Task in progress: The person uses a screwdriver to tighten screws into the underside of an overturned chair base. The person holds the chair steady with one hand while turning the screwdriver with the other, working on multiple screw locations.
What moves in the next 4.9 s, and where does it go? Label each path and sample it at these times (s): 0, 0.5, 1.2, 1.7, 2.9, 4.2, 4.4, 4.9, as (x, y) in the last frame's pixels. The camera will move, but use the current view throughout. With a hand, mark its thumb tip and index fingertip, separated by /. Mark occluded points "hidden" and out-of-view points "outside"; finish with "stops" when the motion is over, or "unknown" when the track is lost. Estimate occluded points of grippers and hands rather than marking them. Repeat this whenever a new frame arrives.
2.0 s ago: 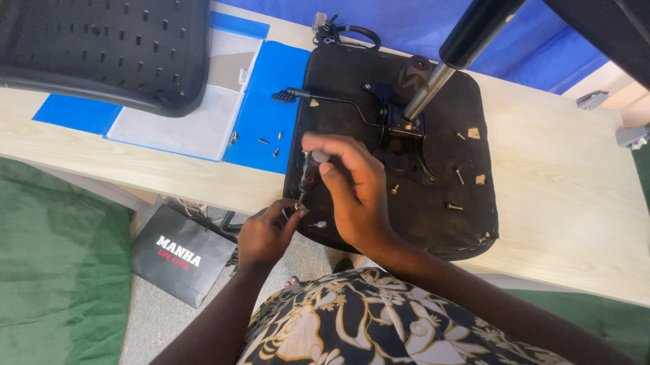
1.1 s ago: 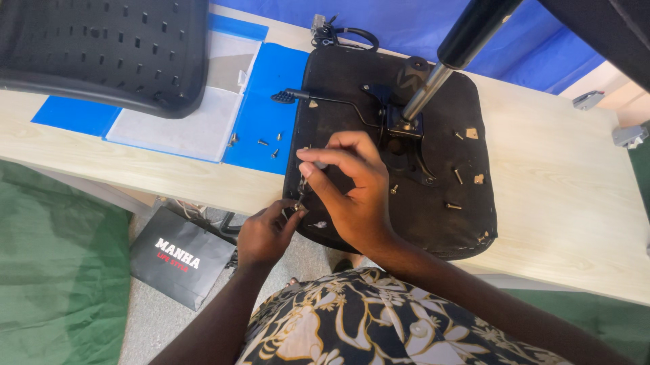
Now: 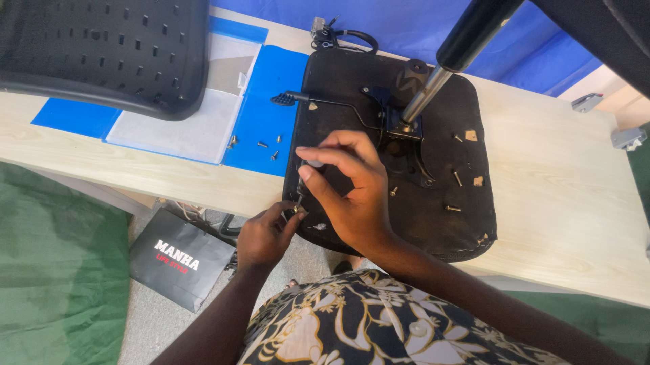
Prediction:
right hand: (306, 171)/(303, 153) (306, 171)/(305, 153) (308, 166)/(307, 148) (306, 171)/(309, 149) (305, 169)/(306, 151) (302, 172)/(302, 151) (315, 161)/(307, 138) (315, 162)/(312, 134)

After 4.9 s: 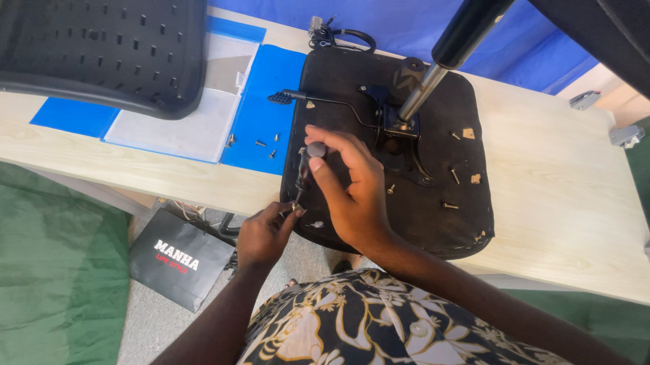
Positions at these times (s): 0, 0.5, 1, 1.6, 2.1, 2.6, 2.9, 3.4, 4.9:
screwdriver with gray cap: (307, 172) (306, 173) (305, 174) (306, 174) (307, 172) (331, 139) (330, 133) (322, 137) (300, 147)
metal screw: (296, 206) (293, 207) (292, 207) (293, 207) (293, 207) (300, 197) (307, 193) (296, 206) (296, 206)
metal screw: (303, 151) (303, 151) (303, 151) (303, 151) (303, 151) (303, 151) (303, 151) (303, 151) (298, 170)
left hand: (298, 214)/(290, 207) (299, 214)/(290, 207) (299, 213)/(290, 207) (299, 213)/(289, 206) (299, 212)/(290, 207) (301, 200)/(293, 199) (306, 194)/(299, 195) (328, 195)/(291, 157) (312, 200)/(281, 161)
right hand: (314, 162)/(311, 134) (313, 163)/(310, 134) (308, 167)/(308, 137) (307, 165)/(310, 134) (308, 162)/(306, 134) (341, 134)/(346, 105) (337, 125)/(339, 98) (324, 130)/(324, 100) (298, 136)/(294, 119)

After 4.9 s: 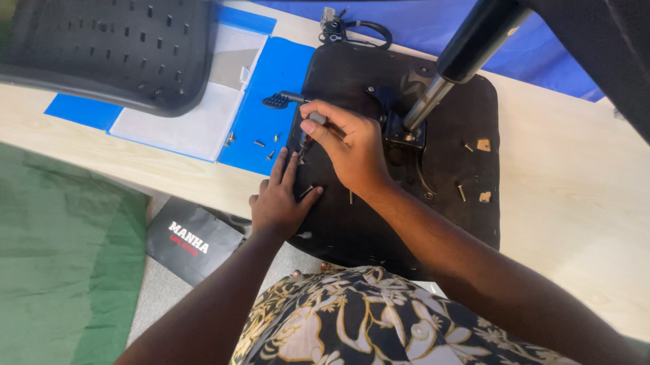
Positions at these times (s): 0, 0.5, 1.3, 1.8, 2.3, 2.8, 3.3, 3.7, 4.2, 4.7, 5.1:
screwdriver with gray cap: (309, 137) (301, 137) (293, 135) (295, 136) (294, 137) (296, 132) (297, 133) (296, 132) (296, 131) (299, 128) (300, 127)
metal screw: (302, 156) (295, 160) (289, 159) stops
left hand: (320, 193)/(292, 152) (316, 192)/(286, 154) (317, 194)/(287, 155) (318, 194)/(288, 154) (318, 194)/(288, 154) (316, 194)/(287, 155) (315, 195)/(284, 155) (316, 193)/(274, 155) (316, 193)/(279, 156) stops
right hand: (307, 125)/(304, 108) (299, 125)/(290, 105) (295, 108)/(289, 121) (291, 96)/(291, 126) (280, 101)/(289, 133) (287, 108)/(284, 107) (292, 119)/(304, 105) (294, 117)/(301, 97) (296, 120)/(295, 101) (307, 112)/(296, 92) (307, 112)/(301, 91)

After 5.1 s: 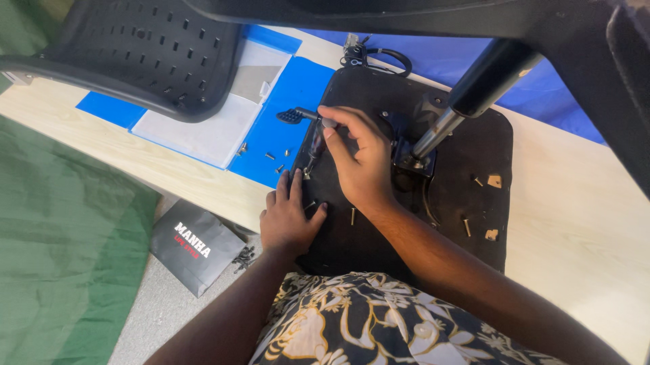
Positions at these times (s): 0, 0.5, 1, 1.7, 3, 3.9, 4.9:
right hand: (326, 131)/(323, 112) (324, 133)/(324, 107) (316, 135)/(317, 114) (315, 136)/(316, 111) (324, 135)/(316, 115) (311, 139)/(311, 118) (328, 130)/(318, 112)

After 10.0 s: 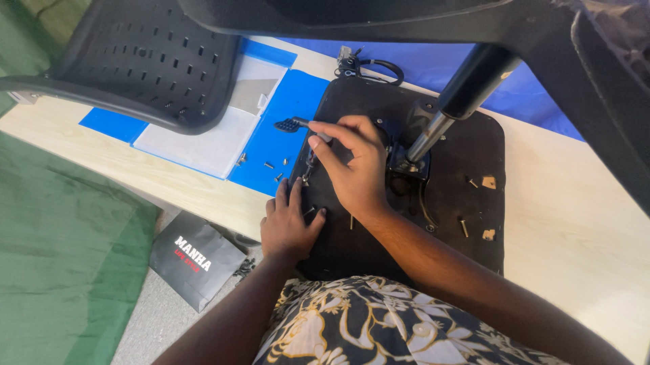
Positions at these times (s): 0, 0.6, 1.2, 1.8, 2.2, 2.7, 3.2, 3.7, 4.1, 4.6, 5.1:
right hand: (315, 142)/(314, 124) (315, 140)/(318, 120) (314, 139)/(315, 119) (312, 140)/(313, 122) (318, 139)/(315, 120) (328, 134)/(319, 113) (326, 132)/(325, 108) (318, 137)/(321, 111) (315, 137)/(315, 121) (318, 139)/(314, 118) (323, 137)/(316, 117)

